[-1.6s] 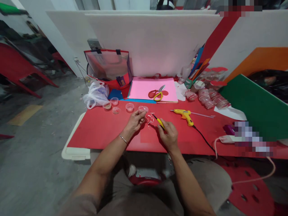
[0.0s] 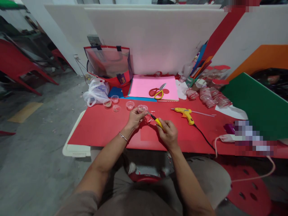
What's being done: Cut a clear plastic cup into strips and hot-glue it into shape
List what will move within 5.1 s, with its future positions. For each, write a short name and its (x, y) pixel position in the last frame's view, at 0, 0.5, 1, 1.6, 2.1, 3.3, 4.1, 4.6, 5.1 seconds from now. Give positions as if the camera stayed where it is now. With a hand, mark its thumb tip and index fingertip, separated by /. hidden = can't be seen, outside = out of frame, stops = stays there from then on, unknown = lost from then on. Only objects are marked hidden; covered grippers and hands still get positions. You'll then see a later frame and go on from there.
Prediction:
left hand: (148, 112)/(142, 114) (149, 112)/(141, 115) (149, 111)/(142, 114) (140, 104)/(142, 110) (142, 107)/(141, 108) (138, 104)/(143, 110) stops

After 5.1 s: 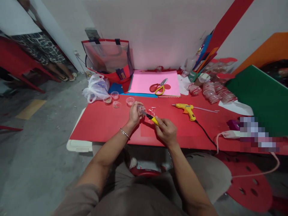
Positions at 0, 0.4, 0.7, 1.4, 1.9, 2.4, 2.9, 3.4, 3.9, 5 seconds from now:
yellow and black utility knife: (154, 119) (154, 119) (162, 115) (154, 119) (154, 119) (158, 117) (157, 117) (156, 118) stops
right hand: (157, 124)/(155, 117) (157, 124)/(155, 117) (163, 121)/(163, 113) (156, 124)/(155, 117) (157, 124)/(155, 117) (160, 122)/(160, 114) (160, 122)/(159, 115) (159, 123)/(158, 115) stops

